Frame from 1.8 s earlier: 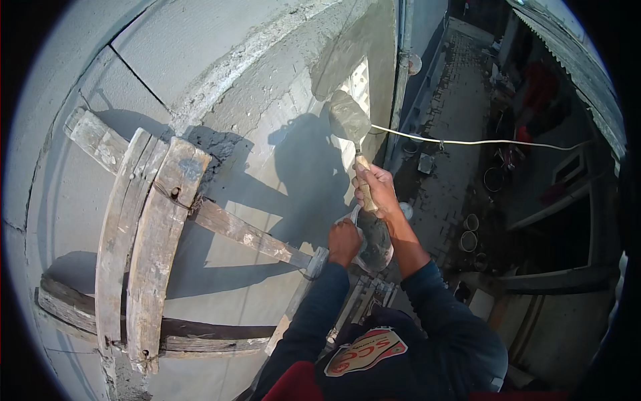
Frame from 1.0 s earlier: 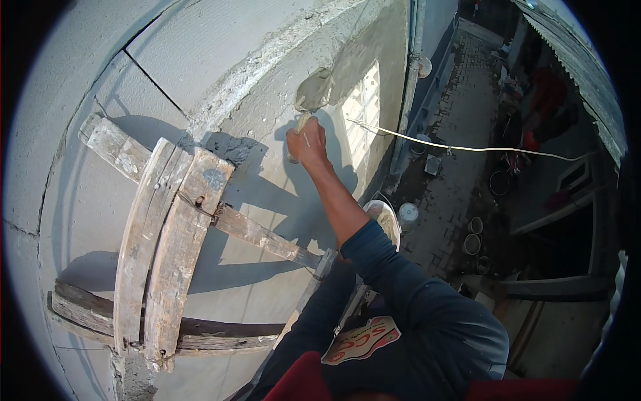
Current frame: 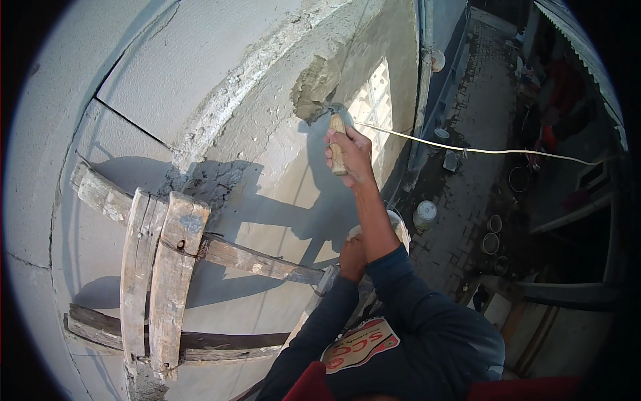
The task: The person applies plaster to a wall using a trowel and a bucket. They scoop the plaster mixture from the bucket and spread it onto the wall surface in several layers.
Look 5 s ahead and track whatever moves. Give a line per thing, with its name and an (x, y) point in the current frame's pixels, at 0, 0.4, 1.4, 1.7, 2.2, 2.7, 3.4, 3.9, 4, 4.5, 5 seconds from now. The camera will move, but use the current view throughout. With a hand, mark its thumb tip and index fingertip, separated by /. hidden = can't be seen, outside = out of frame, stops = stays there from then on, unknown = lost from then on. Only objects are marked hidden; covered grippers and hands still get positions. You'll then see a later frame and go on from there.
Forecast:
wooden-handled trowel: (332, 110) (312, 104) (302, 122) (312, 135) (284, 140) (309, 132) (331, 150) (339, 134) (337, 127) (357, 122) (331, 110)
right hand: (328, 128)/(328, 125) (314, 133)/(320, 124) (298, 151)/(307, 138) (307, 162)/(308, 152) (290, 170)/(297, 155) (310, 159)/(313, 150) (324, 169)/(329, 157) (330, 153)/(333, 143) (331, 141)/(334, 134) (350, 139)/(349, 137) (330, 133)/(332, 124)

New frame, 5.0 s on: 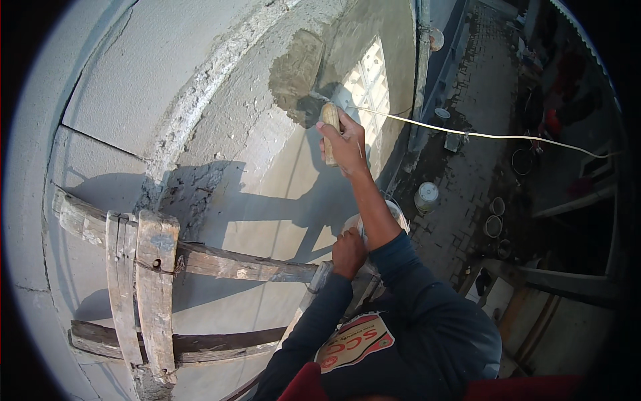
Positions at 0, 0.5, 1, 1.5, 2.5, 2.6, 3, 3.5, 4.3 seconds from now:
wooden-handled trowel: (319, 96) (296, 117) (296, 107) (316, 96) (307, 80) (301, 92) (288, 107) (298, 96) (324, 89)
right hand: (319, 121)/(322, 111) (302, 151)/(308, 126) (298, 140)/(306, 117) (313, 118)/(317, 101) (315, 100)/(317, 90) (312, 115)/(314, 104) (292, 133)/(296, 118) (308, 115)/(310, 112) (330, 103)/(332, 104)

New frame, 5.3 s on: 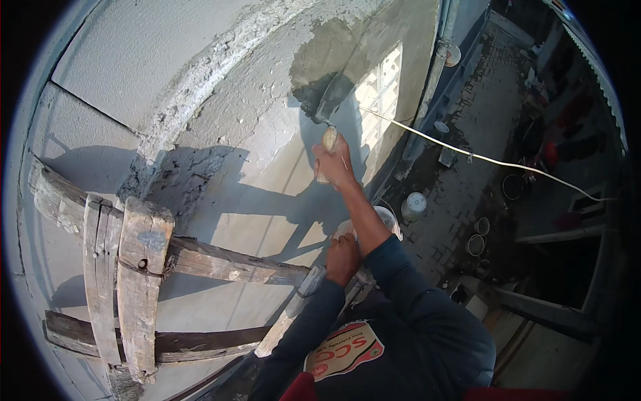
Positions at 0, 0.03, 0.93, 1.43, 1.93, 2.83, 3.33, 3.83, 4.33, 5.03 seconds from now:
wooden-handled trowel: (325, 120) (319, 121) (326, 152) (274, 140) (287, 112) (350, 85) (358, 78) (352, 76) (347, 89) (360, 114)
right hand: (320, 143)/(324, 141) (313, 146)/(318, 142) (315, 174)/(318, 169) (275, 176)/(288, 167) (284, 148)/(291, 141) (343, 107)/(346, 108) (355, 100)/(357, 100) (345, 94)/(349, 97) (344, 113)/(348, 111) (347, 131)/(350, 131)

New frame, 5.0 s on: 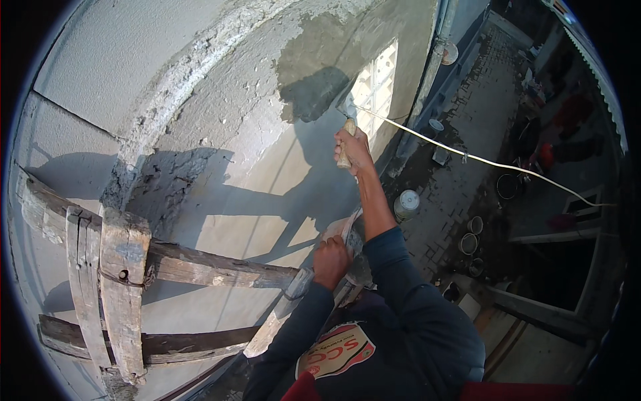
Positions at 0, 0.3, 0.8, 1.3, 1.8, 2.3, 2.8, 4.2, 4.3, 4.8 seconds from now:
wooden-handled trowel: (347, 113) (330, 114) (329, 125) (315, 143) (302, 148) (353, 84) (356, 87) (370, 84) (355, 76) (353, 80)
right hand: (333, 131)/(336, 131) (320, 135)/(324, 135) (319, 150)/(324, 147) (305, 169)/(310, 163) (295, 172)/(300, 167) (341, 97)/(344, 99) (342, 100)/(345, 103) (356, 93)/(360, 95) (344, 90)/(349, 92) (348, 94)/(351, 96)

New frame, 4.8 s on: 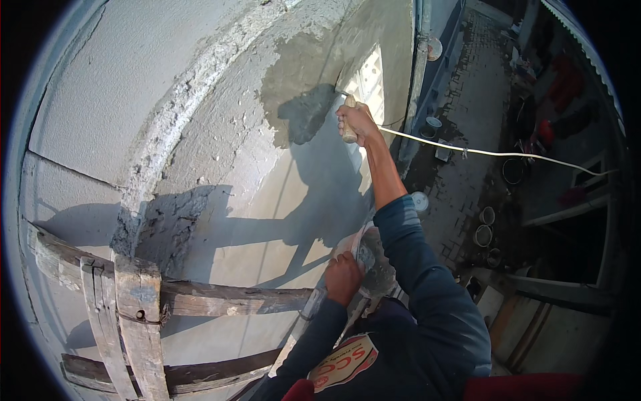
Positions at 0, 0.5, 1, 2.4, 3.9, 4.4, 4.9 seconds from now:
wooden-handled trowel: (344, 92) (348, 71) (350, 73) (361, 53) (344, 118) (355, 94) (361, 88)
right hand: (341, 107)/(344, 109) (342, 84)/(346, 85) (350, 89)/(354, 89) (361, 65)/(363, 66) (338, 136)/(340, 138) (350, 107)/(353, 109) (353, 100)/(354, 102)

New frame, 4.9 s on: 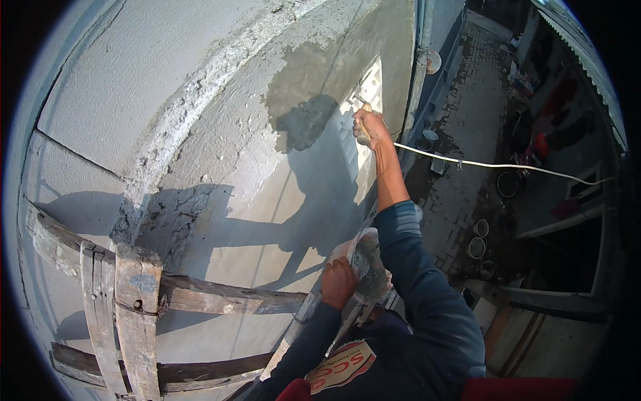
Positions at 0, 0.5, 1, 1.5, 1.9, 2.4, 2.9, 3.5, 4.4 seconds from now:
wooden-handled trowel: (360, 99) (358, 166) (420, 263) (416, 303) (395, 309) (424, 305) (393, 309) (383, 317) (409, 328)
white plaster bucket: (367, 266) (364, 265) (369, 265) (380, 252) (377, 256) (397, 297) (374, 323) (392, 316) (353, 338)
left hand: (357, 269)/(342, 264) (355, 266)/(341, 262) (357, 260)/(346, 255) (356, 246)/(349, 235) (361, 244)/(354, 230) (387, 268)/(387, 258) (380, 305)/(400, 275) (391, 298)/(398, 268) (306, 321)/(314, 311)
right hand: (351, 110)/(352, 112) (350, 194)/(355, 189) (422, 289)/(430, 280) (421, 331)/(428, 316) (400, 336)/(412, 321) (439, 331)/(453, 315) (414, 327)/(417, 314) (399, 336)/(391, 324) (428, 363)/(417, 344)

